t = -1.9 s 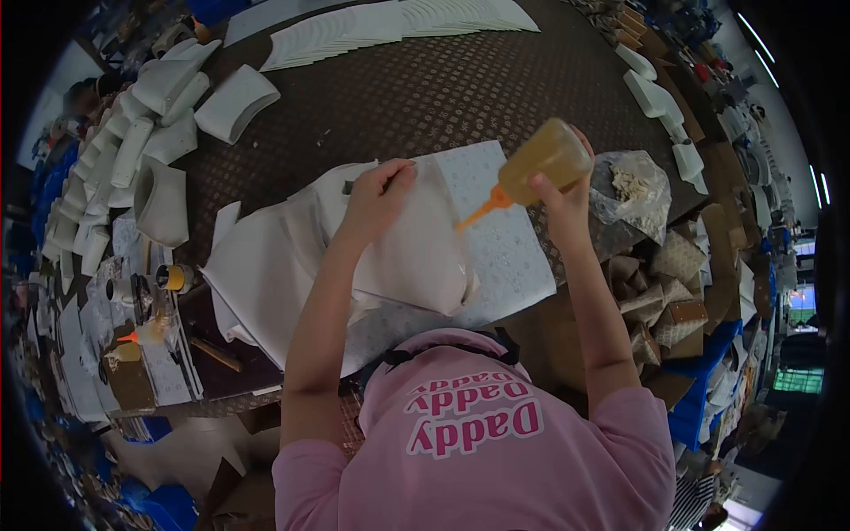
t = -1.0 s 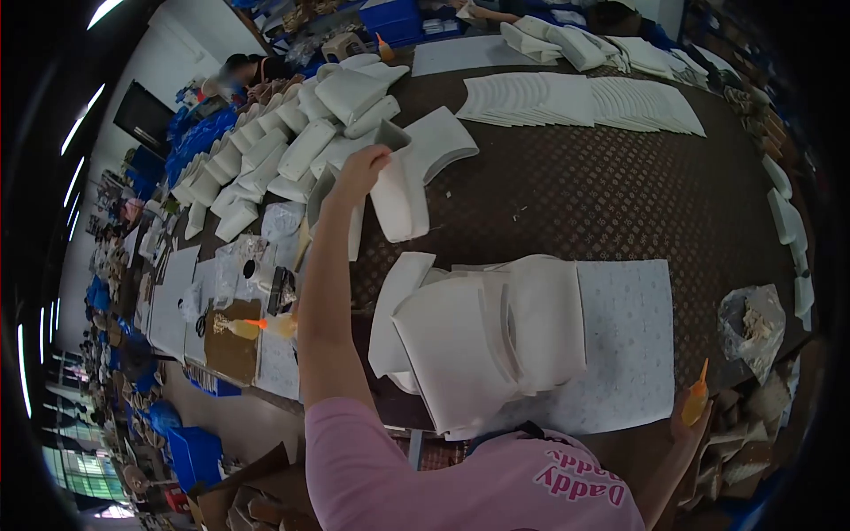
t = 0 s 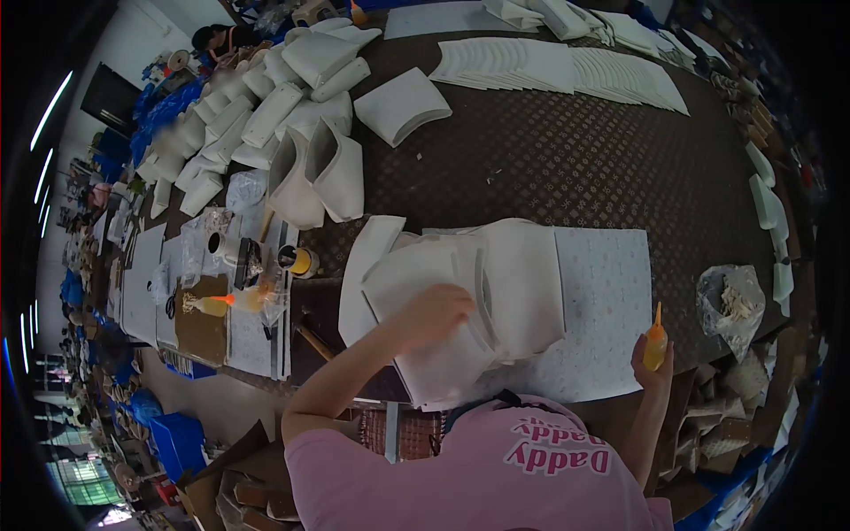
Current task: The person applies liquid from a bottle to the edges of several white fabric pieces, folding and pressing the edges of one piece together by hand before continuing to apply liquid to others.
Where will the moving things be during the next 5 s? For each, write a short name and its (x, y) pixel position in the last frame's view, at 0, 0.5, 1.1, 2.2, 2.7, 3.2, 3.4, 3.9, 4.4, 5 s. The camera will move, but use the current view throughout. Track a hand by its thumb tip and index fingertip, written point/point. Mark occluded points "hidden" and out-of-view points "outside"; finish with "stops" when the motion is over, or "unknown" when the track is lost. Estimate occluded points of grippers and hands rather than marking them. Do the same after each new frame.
glue squeeze bottle with orange nozzle: (655, 346) (657, 359) (652, 340) (650, 350) (642, 352) (644, 355) (655, 333) (648, 289) (673, 274) (713, 283)
white fabric bag shell: (428, 319) (415, 331) (539, 395) (501, 294) (503, 296) (522, 302) (553, 314) (578, 298) (567, 307) (558, 307)
left hand: (464, 323)/(474, 309) (464, 359)/(472, 345) (523, 375)/(538, 363) (501, 339)/(464, 322) (499, 340)/(468, 324) (511, 326)/(509, 317) (523, 312)/(529, 306) (568, 340)/(573, 318) (566, 370)/(574, 346) (509, 309)/(540, 286)
right hand: (671, 341)/(654, 335) (666, 343)/(651, 338) (666, 329)/(651, 326) (664, 338)/(650, 332) (657, 346)/(645, 338) (661, 348)/(649, 342) (674, 327)/(660, 320) (676, 280)/(644, 273) (695, 279)/(674, 259) (733, 290)/(713, 265)

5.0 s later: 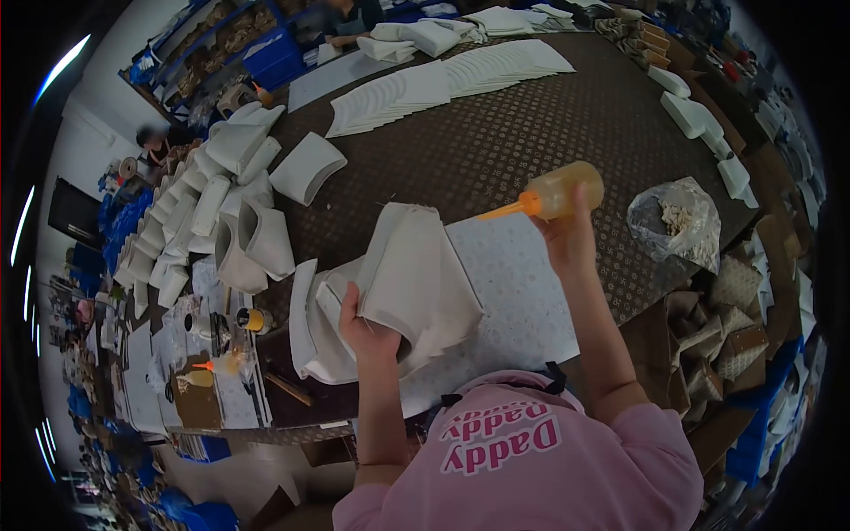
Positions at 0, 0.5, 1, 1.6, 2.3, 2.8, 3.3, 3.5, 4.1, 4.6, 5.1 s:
glue squeeze bottle with orange nozzle: (562, 192) (528, 183) (504, 185) (497, 187) (529, 207) (541, 250) (535, 259) (533, 221) (522, 214) (536, 278) (576, 186)
white fabric bag shell: (414, 279) (420, 295) (426, 304) (428, 302) (429, 296) (430, 285) (426, 286) (424, 293) (416, 294) (424, 281) (417, 269)
left hand: (347, 287)/(373, 264) (427, 314)/(443, 304) (441, 325)/(456, 322) (438, 323)/(456, 318) (442, 316)/(460, 310) (443, 303)/(461, 297) (434, 307)/(453, 299) (428, 317)/(449, 308) (415, 317)/(439, 307) (429, 300)/(451, 289) (398, 265)/(397, 250)
right hand: (583, 186)/(562, 178) (512, 191)/(555, 149) (485, 196)/(523, 152) (480, 199)/(514, 156) (514, 201)/(551, 184) (529, 247)/(568, 223) (526, 256)/(557, 230) (520, 219)/(551, 201) (506, 210)/(553, 189) (522, 281)/(564, 249) (595, 179)/(581, 162)

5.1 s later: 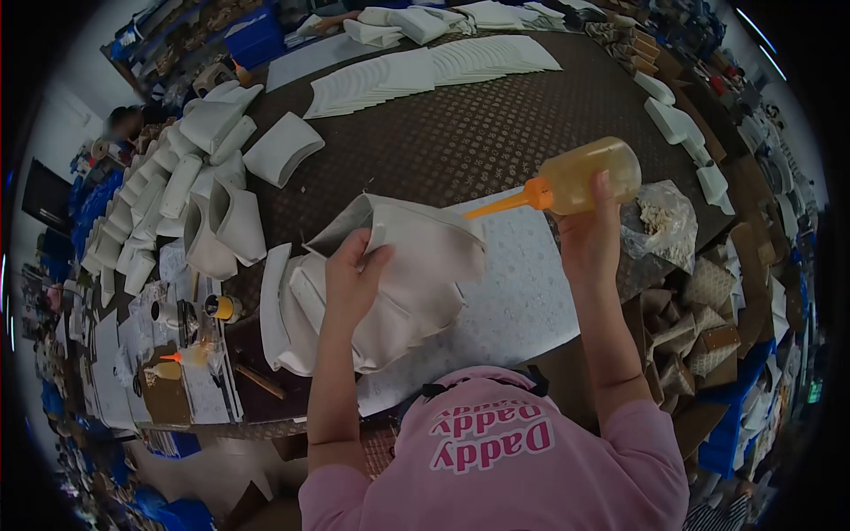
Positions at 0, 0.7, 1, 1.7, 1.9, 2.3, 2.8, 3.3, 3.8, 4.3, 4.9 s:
glue squeeze bottle with orange nozzle: (584, 178) (520, 154) (520, 155) (513, 217) (519, 235) (517, 273) (486, 143) (471, 193) (485, 195) (489, 237) (605, 228)
white fabric bag shell: (409, 255) (425, 302) (425, 302) (418, 284) (416, 276) (406, 278) (403, 295) (400, 290) (407, 281) (410, 273) (428, 272)
left hand: (389, 249)/(388, 233) (433, 248)/(437, 240) (434, 247)/(437, 240) (407, 220)/(411, 213) (397, 214)/(400, 209) (387, 217)/(388, 214) (398, 239)/(403, 238) (385, 229)/(390, 226) (386, 220)/(389, 219) (380, 216)/(380, 215) (401, 304)/(380, 298)
right hand: (607, 172)/(588, 155) (504, 154)/(556, 114) (503, 156)/(555, 116) (491, 229)/(540, 172) (497, 250)/(551, 193) (496, 299)/(550, 234) (470, 142)/(518, 117) (450, 212)/(490, 145) (465, 212)/(508, 153) (472, 262)/(507, 201) (620, 222)/(612, 213)

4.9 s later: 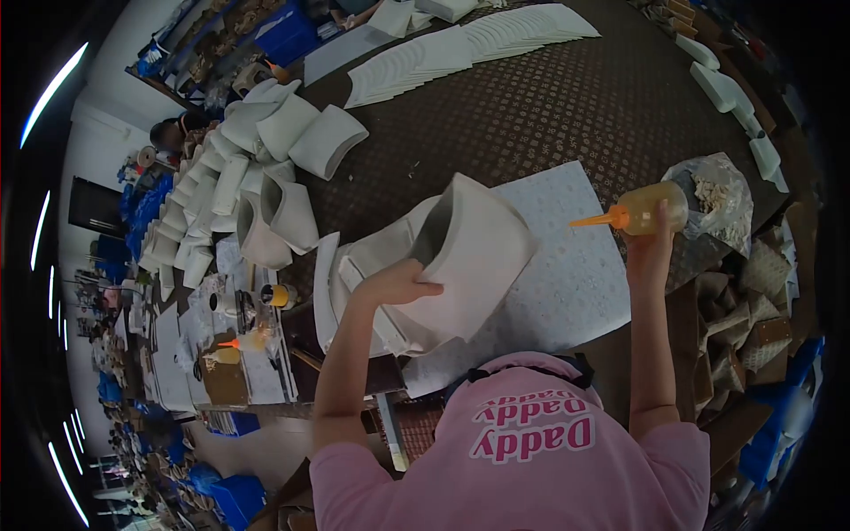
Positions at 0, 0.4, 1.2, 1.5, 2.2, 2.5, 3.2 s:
glue squeeze bottle with orange nozzle: (648, 210) (597, 167) (588, 142) (566, 145) (545, 147) (576, 172) (580, 250)
white fabric bag shell: (467, 259) (485, 229) (461, 250) (463, 257) (463, 260) (461, 258) (463, 252)
left hand: (439, 292)/(420, 285) (416, 226)/(459, 207) (465, 268)/(482, 263) (469, 281)/(486, 277) (479, 280)/(495, 272) (479, 276)/(496, 268) (479, 269)/(498, 261)
right hand: (663, 204)/(657, 193) (609, 161)/(610, 158) (570, 148)/(617, 111) (546, 149)/(589, 116) (530, 151)/(560, 115) (564, 164)/(596, 152) (569, 251)/(602, 222)

